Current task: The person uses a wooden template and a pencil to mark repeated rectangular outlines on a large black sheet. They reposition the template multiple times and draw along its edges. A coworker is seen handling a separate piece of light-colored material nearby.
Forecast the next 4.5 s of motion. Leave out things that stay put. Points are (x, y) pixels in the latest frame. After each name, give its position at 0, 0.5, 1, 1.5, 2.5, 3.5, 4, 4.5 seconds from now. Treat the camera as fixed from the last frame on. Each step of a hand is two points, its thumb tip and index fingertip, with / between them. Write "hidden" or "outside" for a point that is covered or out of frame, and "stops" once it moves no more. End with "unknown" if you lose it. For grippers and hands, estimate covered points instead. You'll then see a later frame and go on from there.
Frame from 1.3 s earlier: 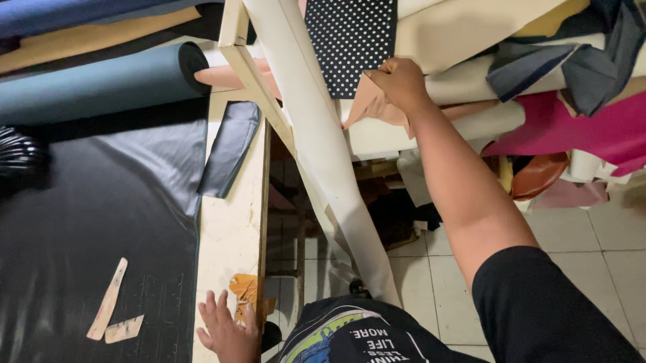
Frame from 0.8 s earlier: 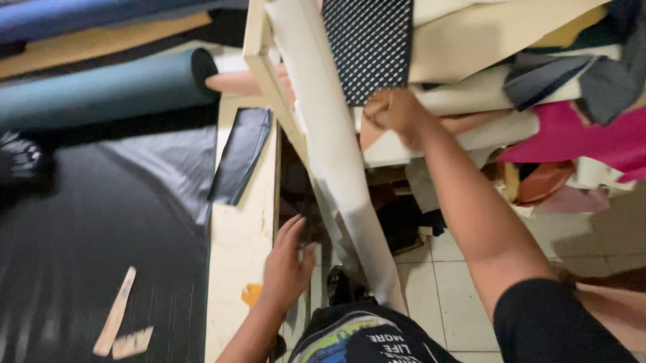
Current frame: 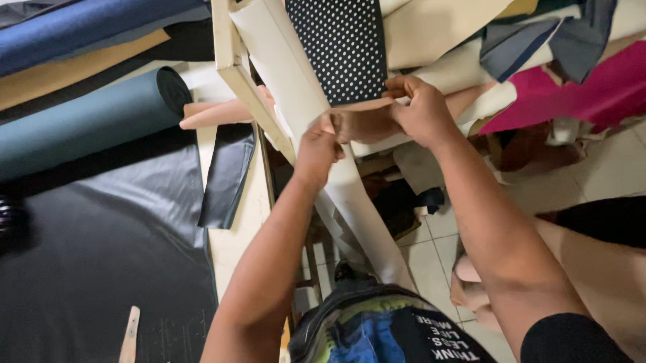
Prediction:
peach fabric piece: (367, 121) (349, 126) (367, 105) (358, 96) (367, 126) stops
left hand: (337, 120)/(346, 125) (311, 116)/(320, 133) (307, 112)/(325, 123) (310, 108)/(313, 120) (305, 211)/(312, 209) (290, 189)/(290, 182) (268, 39)/(240, 11) (261, 42)/(256, 32)
right hand: (385, 103)/(384, 88) (382, 113)/(395, 116) (351, 159)/(347, 139) (313, 211)/(309, 191) (327, 279)/(323, 265) (335, 258)/(336, 250) (358, 252)/(360, 245) (352, 249)/(356, 244)

